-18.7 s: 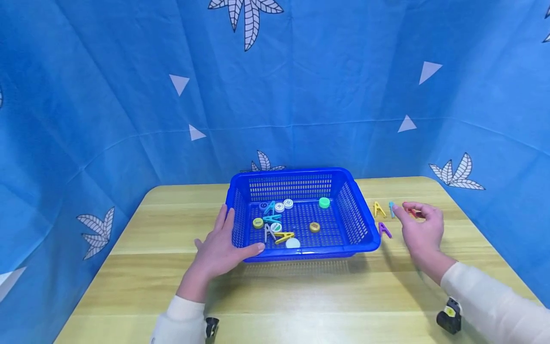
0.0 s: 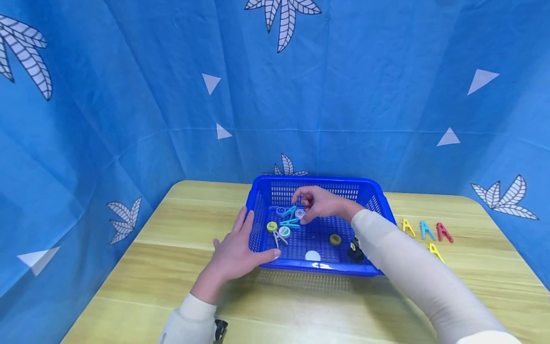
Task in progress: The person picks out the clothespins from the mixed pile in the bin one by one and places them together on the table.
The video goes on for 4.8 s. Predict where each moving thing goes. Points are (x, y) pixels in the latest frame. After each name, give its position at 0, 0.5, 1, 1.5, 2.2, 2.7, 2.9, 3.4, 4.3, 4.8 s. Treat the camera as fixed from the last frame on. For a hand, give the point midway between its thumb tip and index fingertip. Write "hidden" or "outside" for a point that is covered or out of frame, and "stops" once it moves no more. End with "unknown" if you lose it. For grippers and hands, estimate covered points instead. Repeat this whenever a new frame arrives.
right hand: (298, 213) (297, 218) (295, 223) (292, 225) (296, 226) (293, 226) (293, 226) (294, 226) (295, 223) (298, 221)

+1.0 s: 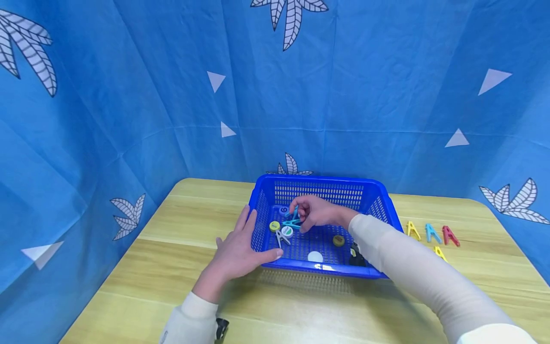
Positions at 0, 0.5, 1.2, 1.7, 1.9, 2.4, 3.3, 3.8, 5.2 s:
turquoise clothespin: (291, 224) (293, 225) (294, 226) (293, 225) (293, 226) (294, 225) (294, 222) (297, 220) (328, 209)
right hand: (298, 223) (296, 225) (299, 226) (296, 226) (296, 226) (297, 226) (298, 223) (301, 221) (330, 210)

